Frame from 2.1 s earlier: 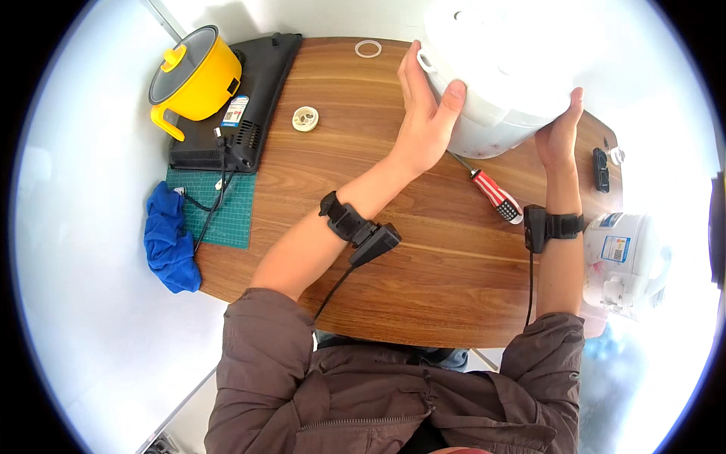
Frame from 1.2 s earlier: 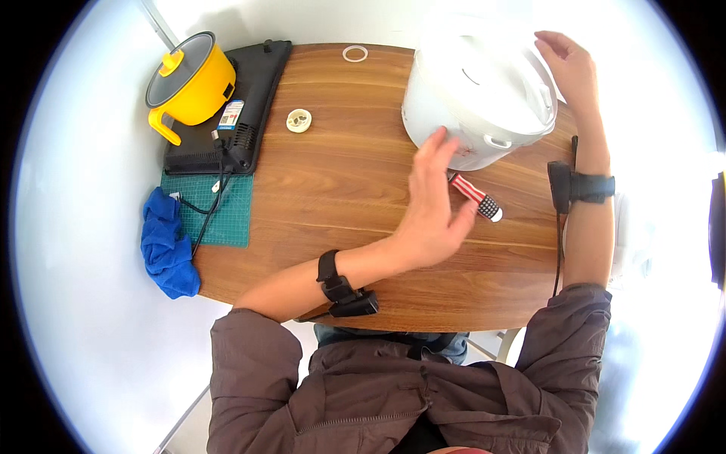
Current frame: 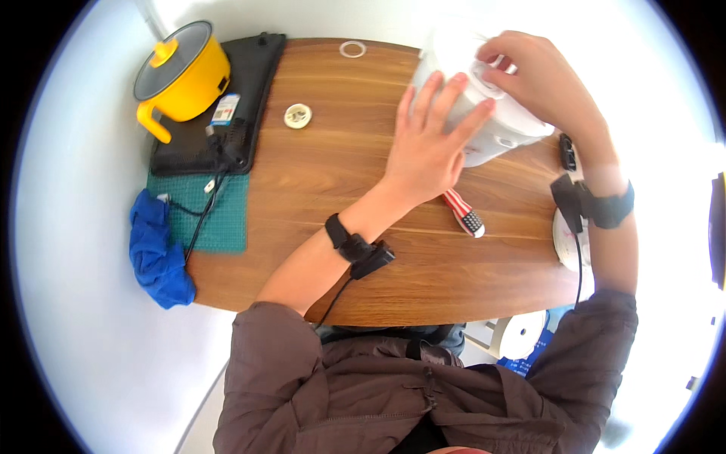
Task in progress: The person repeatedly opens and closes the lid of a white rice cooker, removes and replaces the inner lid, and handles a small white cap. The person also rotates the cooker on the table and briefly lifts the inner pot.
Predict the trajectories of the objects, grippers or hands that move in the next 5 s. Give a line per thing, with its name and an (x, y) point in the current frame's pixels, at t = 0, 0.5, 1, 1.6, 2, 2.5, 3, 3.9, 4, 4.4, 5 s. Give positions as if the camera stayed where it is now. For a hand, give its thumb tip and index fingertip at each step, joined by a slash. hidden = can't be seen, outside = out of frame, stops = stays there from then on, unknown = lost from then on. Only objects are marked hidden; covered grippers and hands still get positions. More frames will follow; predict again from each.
white rice cooker with hinged lid: (482, 96) (472, 99) (487, 105) (485, 105) (486, 103) (483, 108) (479, 108) (477, 104) (480, 106) (474, 102) (429, 102)
left hand: (455, 142)/(495, 108) (456, 143)/(499, 111) (452, 140)/(492, 109) (449, 137)/(486, 107) (449, 139)/(490, 108) (450, 137)/(473, 101) (451, 137)/(472, 100) (466, 142)/(476, 95) (462, 131)/(470, 82) (392, 64)/(397, 35) (409, 68)/(416, 51)
right hand: (493, 71)/(491, 59) (501, 75)/(491, 60) (499, 77)/(492, 63) (496, 75)/(492, 56) (498, 75)/(491, 56) (509, 97)/(491, 61) (507, 100)/(507, 81) (500, 92)/(494, 65) (504, 90)/(498, 62) (549, 92)/(544, 76) (506, 49)/(474, 31)

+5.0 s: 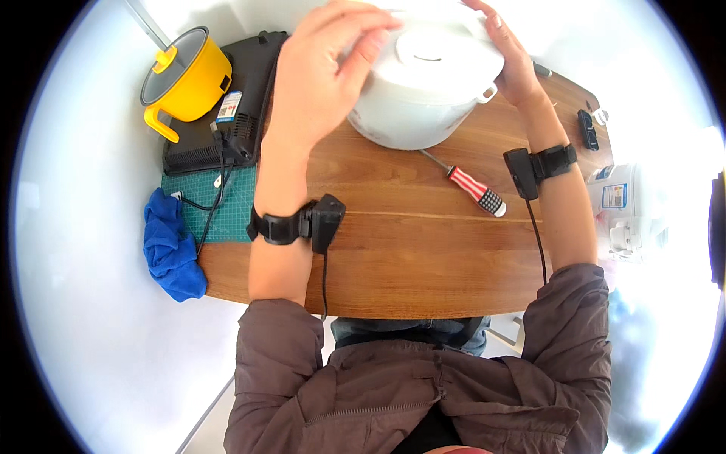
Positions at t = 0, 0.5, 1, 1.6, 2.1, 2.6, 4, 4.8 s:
white rice cooker with hinged lid: (420, 77) (401, 62) (394, 63) (399, 67) (401, 68) (400, 73) stops
screwdriver with flag-pattern handle: (470, 185) (470, 185) (535, 159) (471, 114) (474, 95) stops
left hand: (384, 41)/(389, 23) (453, 78)/(441, 64) (466, 88)/(452, 67) (445, 79)/(450, 55) (384, 77)/(422, 35) (377, 88)/(427, 52) (390, 63)/(420, 38) (425, 30)/outside
right hand: (495, 13)/(463, 3) (464, 196)/(478, 161) (527, 161)/(531, 148) (462, 80)/(452, 73) (456, 83)/(447, 79) (458, 84)/(449, 81) (454, 84)/(447, 83) (450, 83)/(443, 82)

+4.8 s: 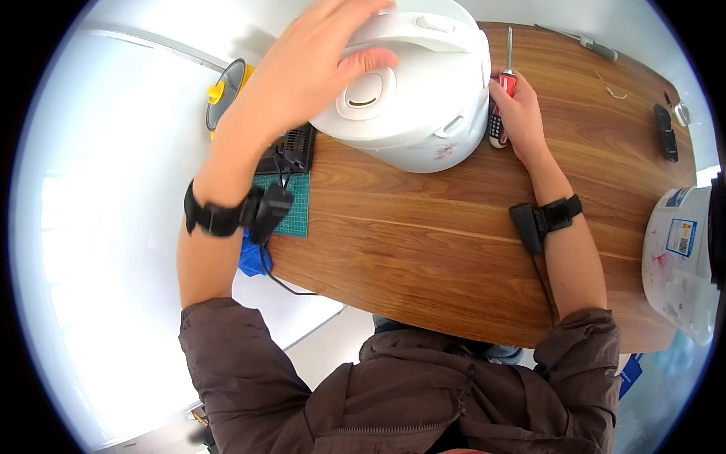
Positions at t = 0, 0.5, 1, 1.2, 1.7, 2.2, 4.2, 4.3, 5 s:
white rice cooker with hinged lid: (408, 84) (408, 87) (401, 85) (400, 86) (395, 88) (396, 88) (399, 89) (398, 90) (393, 90)
screwdriver with flag-pattern handle: (503, 95) (506, 94) (507, 92) (505, 89) (501, 89) (503, 88) (501, 140) (499, 139) (490, 121)
small round cream cap: (340, 119) (340, 119) (340, 119) (340, 119) (340, 119) (340, 119) (340, 119) (340, 119) (319, 118)
left hand: (387, 43)/(388, 1) (292, 28)/outside (227, 41)/(243, 22) (224, 47)/(239, 28) (217, 51)/(231, 31) (213, 55)/(226, 34) (217, 67)/(225, 45) (220, 76)/(226, 55) (324, 125)/(324, 106)
right hand: (489, 80)/(484, 78) (489, 79)/(484, 77) (492, 79)/(487, 76) (491, 80)/(487, 77) (491, 79)/(486, 76) (493, 79)/(488, 76) (508, 94)/(519, 84) (507, 92)/(517, 84) (533, 53)/(538, 51)

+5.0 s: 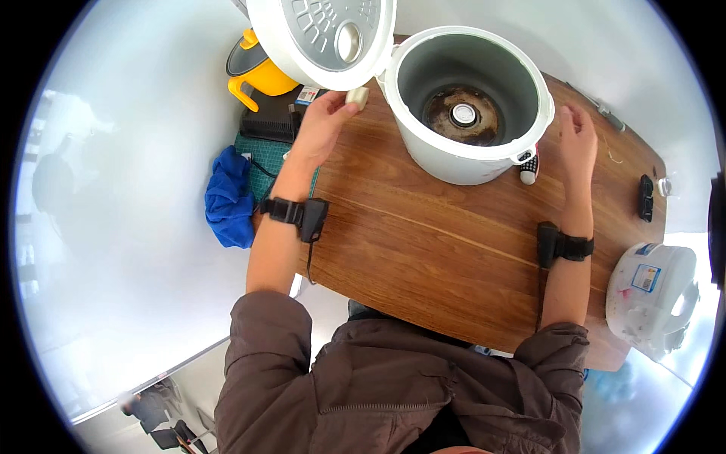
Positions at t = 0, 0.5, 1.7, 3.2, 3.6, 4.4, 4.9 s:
small round cream cap: (357, 98) (374, 146) (356, 38) (361, 38) (361, 38) (441, 19) (627, 61)
left hand: (362, 106)/(362, 87) (353, 161)/(392, 124) (339, 75)/(335, 56) (349, 81)/(340, 53) (349, 78)/(340, 51) (352, 78)/(338, 49) (385, 102)/(400, 54)
right hand: (565, 108)/(566, 106) (457, 168)/(468, 111) (363, 61)/(366, 25) (355, 65)/(372, 31) (355, 62)/(370, 32) (424, 33)/(442, 19) (617, 65)/(617, 42)

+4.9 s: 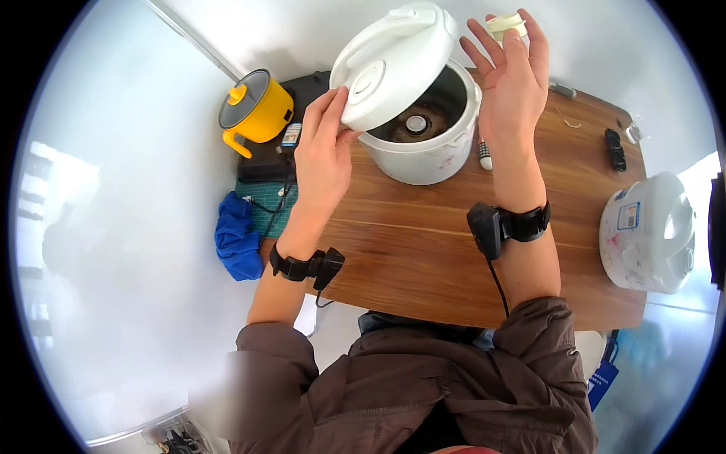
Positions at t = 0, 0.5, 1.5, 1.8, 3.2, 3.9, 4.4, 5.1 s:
small round cream cap: (506, 27) (493, 141) (472, 184) stops
left hand: (346, 129)/(347, 90) (346, 133)/(370, 103) (346, 117)/(362, 94) (418, 73)/(408, 43) (278, 19)/(309, 13) (264, 36)/(300, 23) (261, 48)/(300, 32) (226, 57)/(267, 31)
right hand: (510, 35)/(513, 16) (496, 147)/(499, 124) (470, 184)/(475, 165) (480, 158)/(481, 148) (388, 87)/(384, 63) (316, 78)/(319, 84) (295, 84)/(317, 87) (274, 123)/(314, 95)

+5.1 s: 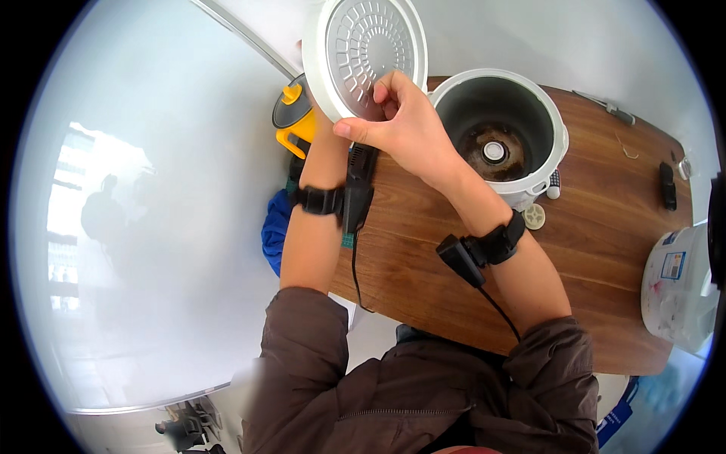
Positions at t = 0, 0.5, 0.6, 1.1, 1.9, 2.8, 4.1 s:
white rice cooker with hinged lid: (490, 136) (495, 138) (496, 137) (492, 142) (479, 159) (478, 162) (469, 174)
left hand: (283, 55)/(327, 31) (331, 72)/(326, 44) (330, 71)/(325, 44) (326, 55)/(317, 29) outside outside outside
right hand: (336, 133)/(379, 105) (332, 129)/(379, 103) (333, 128)/(380, 103) (339, 101)/(372, 92) outside outside outside

